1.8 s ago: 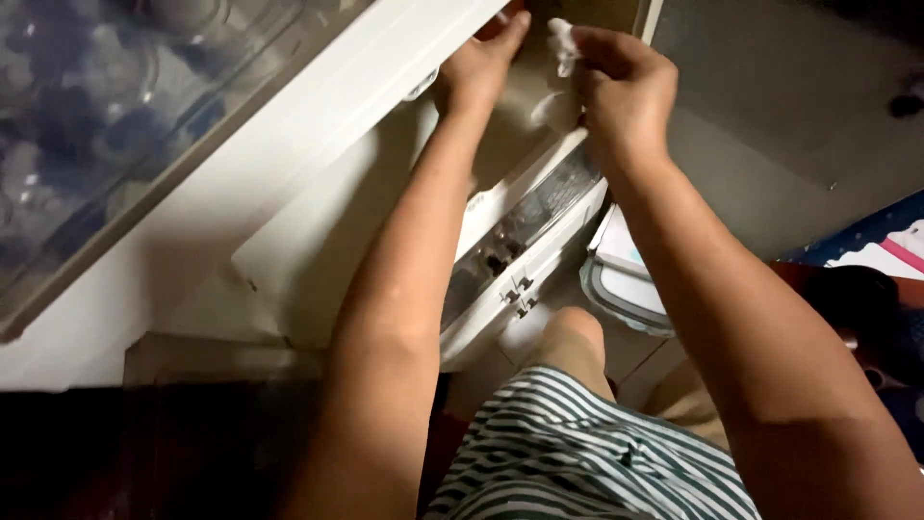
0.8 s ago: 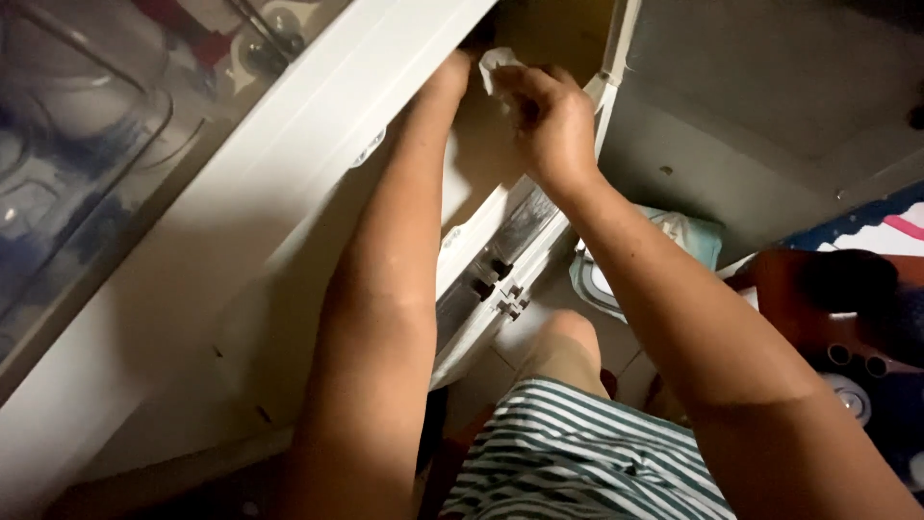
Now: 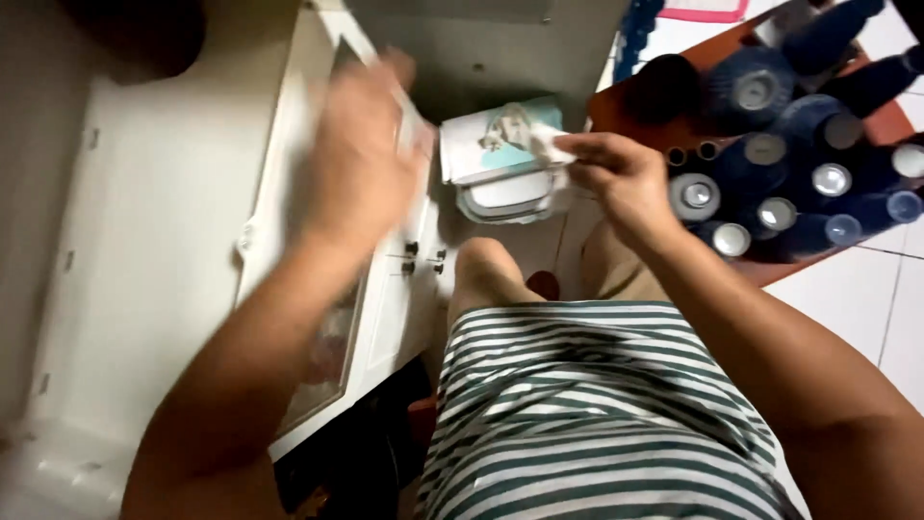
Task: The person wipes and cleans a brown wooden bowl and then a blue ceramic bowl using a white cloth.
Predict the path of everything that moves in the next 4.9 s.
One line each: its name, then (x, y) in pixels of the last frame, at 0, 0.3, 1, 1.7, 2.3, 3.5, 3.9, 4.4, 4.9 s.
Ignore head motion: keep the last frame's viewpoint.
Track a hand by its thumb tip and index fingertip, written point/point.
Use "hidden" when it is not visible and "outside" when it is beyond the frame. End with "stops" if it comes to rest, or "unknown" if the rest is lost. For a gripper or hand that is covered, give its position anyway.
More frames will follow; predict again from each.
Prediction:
glossy brown jar: (664, 90) (664, 90) (688, 129) (661, 117) (668, 146) (600, 207) (655, 247) (584, 204) (637, 246)
white cloth: (549, 144) (709, 125) (741, 132) (737, 146) (780, 131) (646, 210) (655, 144) (614, 260) (664, 145)
left hand: (426, 132)/(402, 66) (679, 169)/(714, 132) (658, 156)/(710, 110) (668, 133)/(627, 98) (654, 152)/(631, 97) (631, 197)/(605, 156) (637, 218)/(626, 174) (601, 183)/(583, 155) (638, 219)/(622, 175)
right hand: (573, 167)/(563, 142) (714, 132)/(717, 115) (765, 131)/(764, 110) (755, 140)/(752, 124) (822, 134)/(828, 119) (639, 282)/(674, 150) (767, 116)/(645, 103) (601, 304)/(639, 202) (685, 162)/(650, 128)

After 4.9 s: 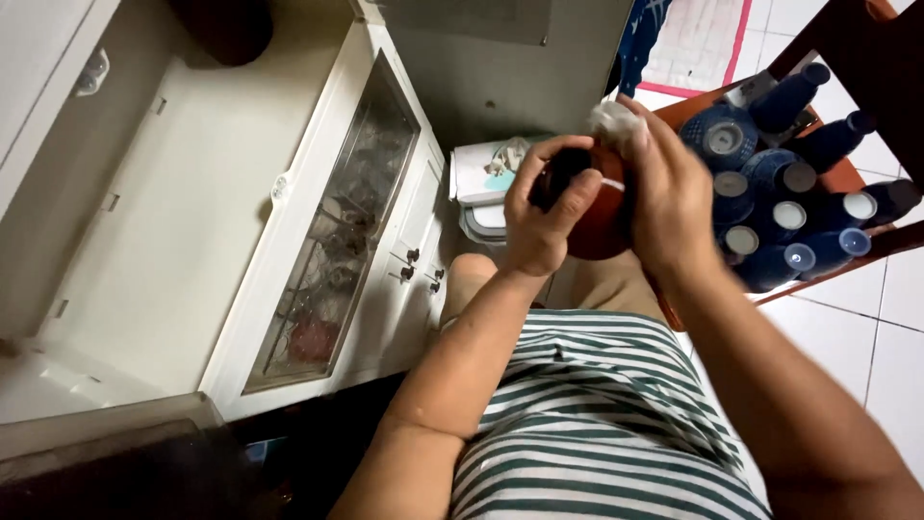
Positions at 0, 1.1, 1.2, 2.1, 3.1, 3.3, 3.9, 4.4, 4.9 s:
glossy brown jar: (592, 199) (595, 187) (577, 186) (561, 193) (594, 217) (607, 205) (547, 165) (591, 206) (587, 203)
white cloth: (616, 124) (633, 127) (617, 138) (576, 173) (612, 137) (628, 135) (564, 185) (607, 129) (605, 143)
left hand: (593, 178)/(584, 148) (581, 163)/(579, 137) (569, 156)/(569, 134) (573, 172)/(566, 148) (592, 193)/(588, 161) (582, 169)/(572, 146) (566, 147)/(550, 128) (591, 181)/(587, 150) (597, 182)/(585, 151)
right hand: (630, 134)/(609, 114) (653, 136)/(664, 90) (630, 165)/(641, 124) (590, 191)/(595, 192) (663, 124)/(598, 119) (668, 129)/(615, 130) (574, 226)/(577, 172) (631, 133)/(609, 111) (633, 144)/(622, 94)

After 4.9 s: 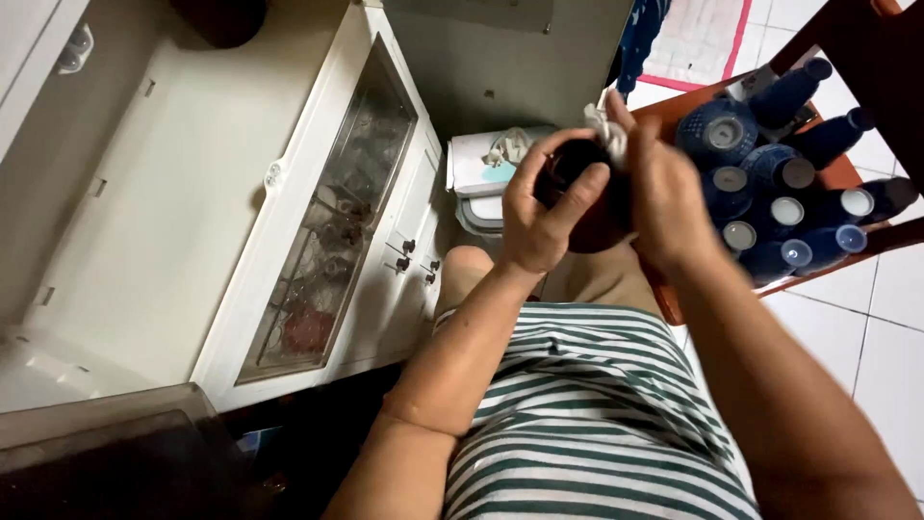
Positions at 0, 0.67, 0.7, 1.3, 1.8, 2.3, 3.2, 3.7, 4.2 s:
glossy brown jar: (589, 195) (591, 194) (593, 196) (585, 179) (594, 198) (593, 194) (557, 171) (573, 184) (598, 204)
white cloth: (608, 133) (610, 118) (612, 120) (624, 117) (601, 145) (624, 125) (599, 146) (604, 120) (606, 115)
left hand: (599, 173)/(587, 141) (601, 179)/(589, 138) (602, 183)/(591, 140) (579, 148)/(577, 123) (568, 153)/(583, 139) (586, 172)/(590, 138) (580, 151)/(571, 125) (579, 147)/(571, 123) (598, 173)/(591, 133)
right hand: (637, 134)/(627, 83) (645, 121)/(614, 83) (654, 109)/(609, 83) (644, 135)/(641, 119) (628, 159)/(624, 161) (642, 149)/(642, 158) (603, 201)/(604, 149) (627, 147)/(615, 108) (644, 109)/(593, 133)

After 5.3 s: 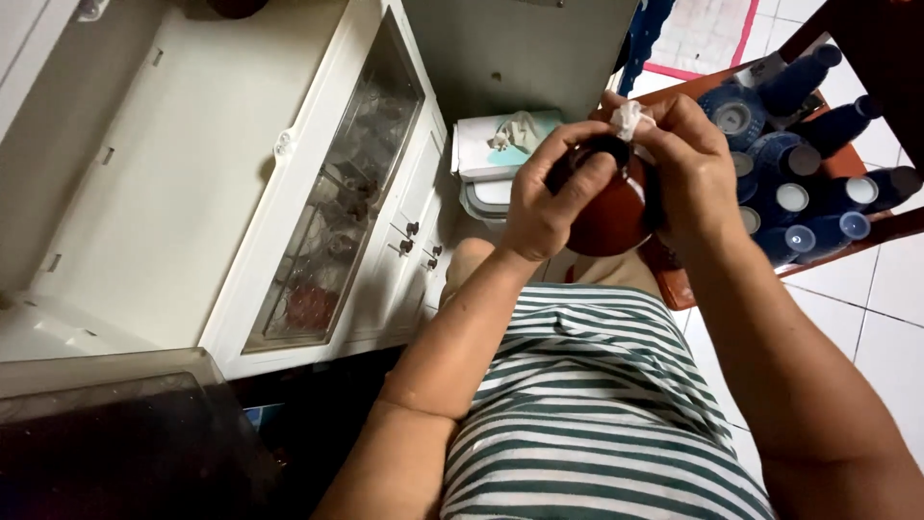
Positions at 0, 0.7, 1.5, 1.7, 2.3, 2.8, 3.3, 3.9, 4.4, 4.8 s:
glossy brown jar: (605, 196) (615, 191) (575, 178) (602, 190) (610, 200) (589, 180) (602, 194) (595, 195) (611, 183) (552, 163)
white cloth: (628, 120) (645, 116) (613, 121) (610, 113) (627, 113) (640, 116) (613, 111) (609, 112) (640, 116) (587, 141)
left hand: (598, 165)/(609, 136) (571, 150)/(583, 137) (588, 149)/(582, 122) (599, 163)/(598, 132) (606, 175)/(604, 127) (599, 154)/(583, 124) (602, 165)/(602, 133) (600, 174)/(597, 144) (581, 172)/(578, 145) (571, 150)/(558, 121)
right hand: (640, 130)/(639, 133) (668, 126)/(653, 128) (611, 168)/(649, 93) (663, 104)/(626, 129) (658, 113)/(614, 121) (656, 145)/(662, 117) (658, 112)/(624, 128) (654, 117)/(607, 122) (672, 127)/(658, 98) (574, 212)/(585, 154)

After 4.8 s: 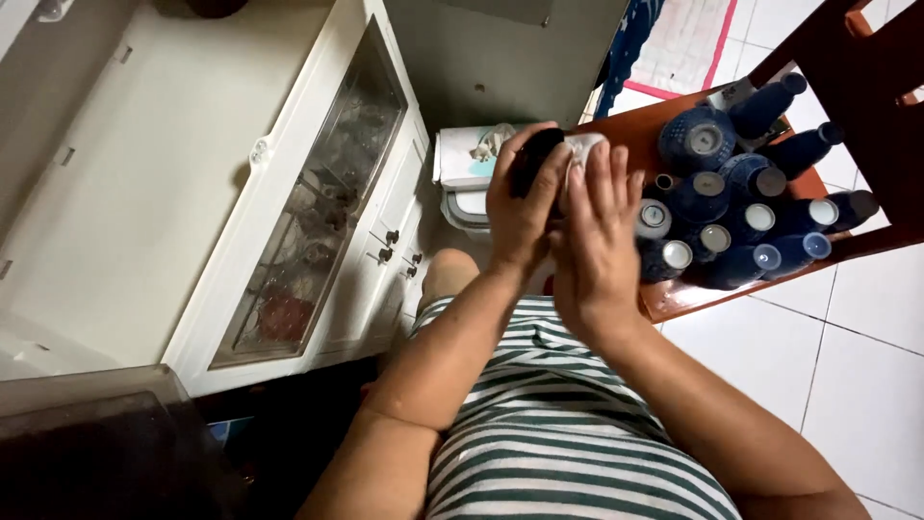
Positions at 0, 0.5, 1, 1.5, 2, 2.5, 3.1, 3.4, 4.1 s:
glossy brown jar: (546, 170) (577, 193) (601, 210) (573, 180) (611, 208) (578, 190) (622, 187) (566, 166) (592, 195)
white cloth: (582, 150) (604, 119) (605, 125) (616, 133) (618, 119) (622, 130) (658, 123) (609, 153) (609, 136)
left hand: (565, 158)/(552, 130) (590, 169)/(581, 139) (593, 179)/(571, 137) (590, 161)/(573, 131) (607, 185)/(605, 150) (591, 167)/(585, 141) (613, 174)/(595, 143) (595, 155)/(573, 126) (536, 145)/(603, 141)
right hand: (568, 220)/(580, 163) (624, 148)/(608, 130) (661, 124)/(605, 136) (626, 170)/(629, 137) (660, 115)/(621, 122) (616, 189)/(641, 120) (686, 129)/(653, 117) (607, 199)/(628, 143) (656, 147)/(608, 124)

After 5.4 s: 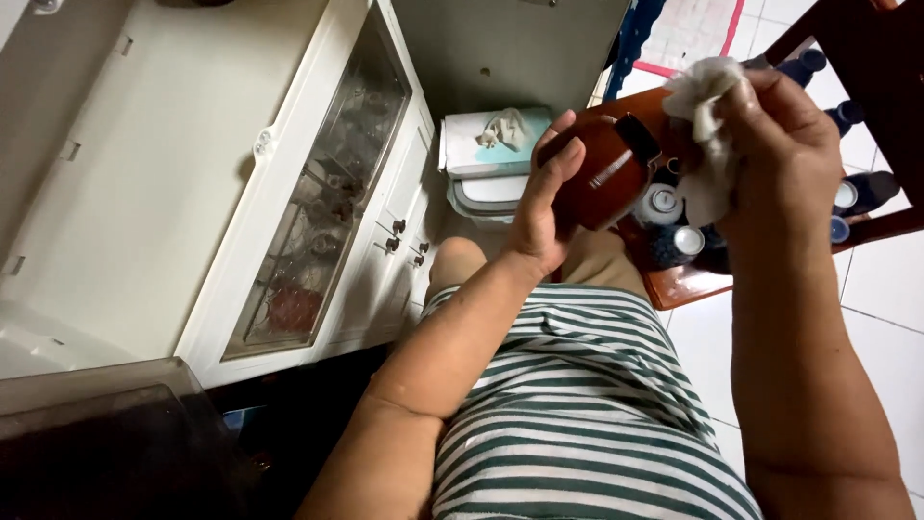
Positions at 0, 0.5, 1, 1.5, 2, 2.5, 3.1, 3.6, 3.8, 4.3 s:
glossy brown jar: (599, 170) (592, 166) (575, 177) (587, 188) (598, 184) (601, 181) (622, 171) (617, 175) (626, 169) (598, 188)
white cloth: (705, 123) (660, 131) (633, 159) (647, 171) (662, 173) (679, 177) (695, 200) (678, 213) (701, 193) (667, 217)
left hand: (570, 154)/(573, 113) (554, 141)/(562, 114) (537, 129)/(587, 127) (554, 139)/(602, 144) (619, 218)/(578, 139) (612, 193)/(589, 124) (625, 242)/(574, 92) (584, 160)/(601, 113) (620, 203)/(584, 102) (569, 183)/(566, 93)
right hand: (742, 93)/(715, 84) (682, 137)/(660, 118) (634, 172)/(637, 160) (639, 185)/(661, 178) (659, 175)/(665, 181) (665, 191)/(682, 200) (690, 205)/(692, 201) (671, 210)/(685, 206) (685, 201)/(685, 206) (660, 209)/(675, 208)

